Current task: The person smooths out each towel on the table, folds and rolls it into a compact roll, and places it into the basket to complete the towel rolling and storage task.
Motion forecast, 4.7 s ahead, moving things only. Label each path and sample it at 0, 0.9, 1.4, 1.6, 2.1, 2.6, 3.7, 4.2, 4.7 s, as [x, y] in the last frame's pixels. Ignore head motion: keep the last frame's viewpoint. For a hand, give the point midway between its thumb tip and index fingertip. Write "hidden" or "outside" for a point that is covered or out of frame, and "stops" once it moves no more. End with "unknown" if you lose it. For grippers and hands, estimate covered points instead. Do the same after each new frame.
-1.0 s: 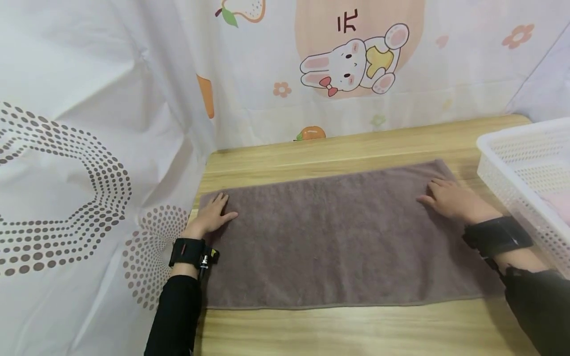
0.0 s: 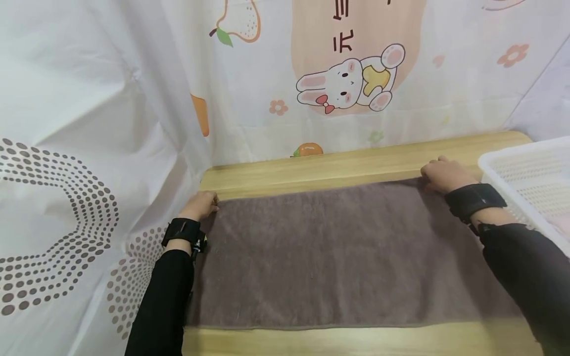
gray-brown towel: [337, 255] [333, 241] [336, 258] [338, 260] [339, 263] stops
left hand: [222, 206] [199, 199] [182, 236] [179, 253] [183, 296] [195, 292] [293, 275] [300, 269] [314, 267]
right hand: [435, 187] [457, 161] [491, 190] [507, 205] [508, 241] [517, 280] [480, 244] [487, 245] [485, 227]

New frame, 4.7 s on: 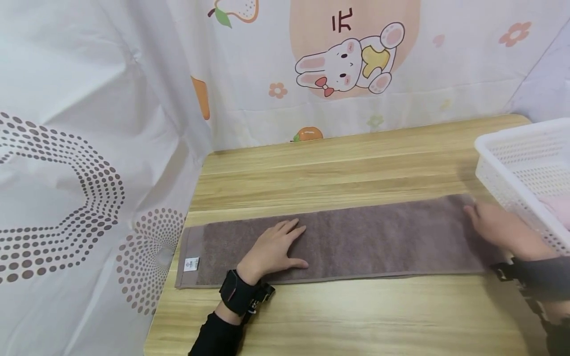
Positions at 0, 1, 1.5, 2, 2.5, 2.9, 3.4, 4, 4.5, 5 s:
gray-brown towel: [338, 243] [359, 232] [385, 232] [399, 232] [383, 232] [365, 231] [341, 231] [321, 230] [323, 235] [337, 223]
right hand: [480, 208] [470, 180] [456, 167] [440, 156] [421, 152] [385, 153] [339, 169] [303, 180] [284, 193] [264, 210]

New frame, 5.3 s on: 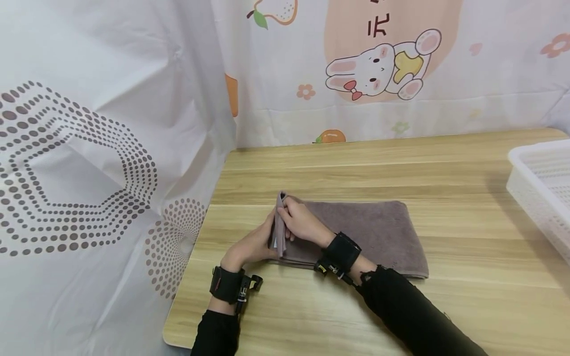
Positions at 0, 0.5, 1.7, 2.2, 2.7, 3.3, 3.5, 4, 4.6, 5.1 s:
gray-brown towel: [354, 229] [353, 232] [337, 238] [336, 238] [348, 241] [363, 251] stops
left hand: [288, 229] [277, 228] [303, 243] [302, 239] [309, 251] [330, 283] [346, 298] [364, 315] [352, 211] [344, 180]
right hand: [283, 214] [280, 226] [370, 237] [384, 239] [394, 232] [378, 202] [364, 201] [350, 202] [370, 185] [380, 189]

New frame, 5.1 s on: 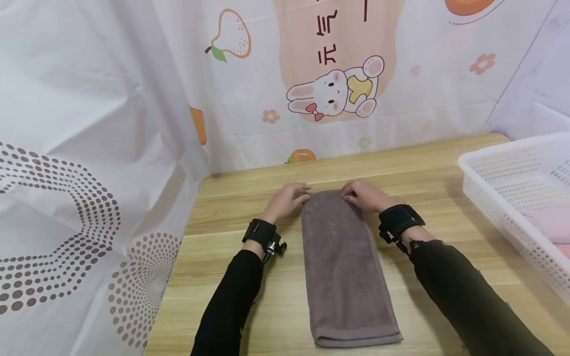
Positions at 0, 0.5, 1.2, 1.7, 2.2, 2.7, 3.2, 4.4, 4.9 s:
gray-brown towel: [344, 264] [344, 262] [343, 266] [344, 267] [344, 267] [343, 268] [343, 266] [342, 250] [343, 252]
left hand: [316, 193] [317, 198] [315, 207] [312, 210] [318, 211] [315, 206] [316, 212] [310, 211] [313, 215]
right hand: [350, 199] [353, 192] [362, 200] [359, 206] [359, 210] [357, 204] [358, 207] [361, 205] [361, 210]

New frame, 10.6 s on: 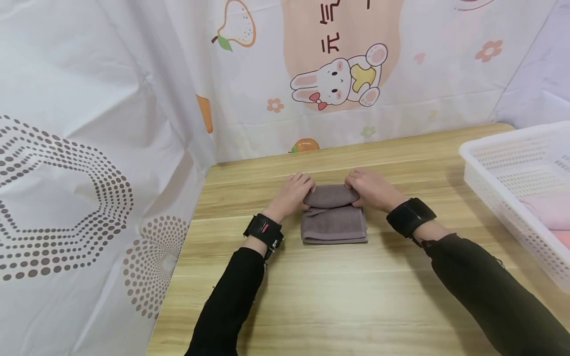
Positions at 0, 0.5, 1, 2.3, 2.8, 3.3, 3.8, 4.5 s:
gray-brown towel: [333, 213] [334, 217] [334, 218] [333, 214] [329, 201] stops
left hand: [316, 200] [320, 205] [320, 205] [322, 205] [317, 198] [316, 203] [329, 203] [332, 204]
right hand: [357, 197] [358, 205] [355, 207] [354, 201] [353, 195] [353, 198] [347, 208] [333, 202]

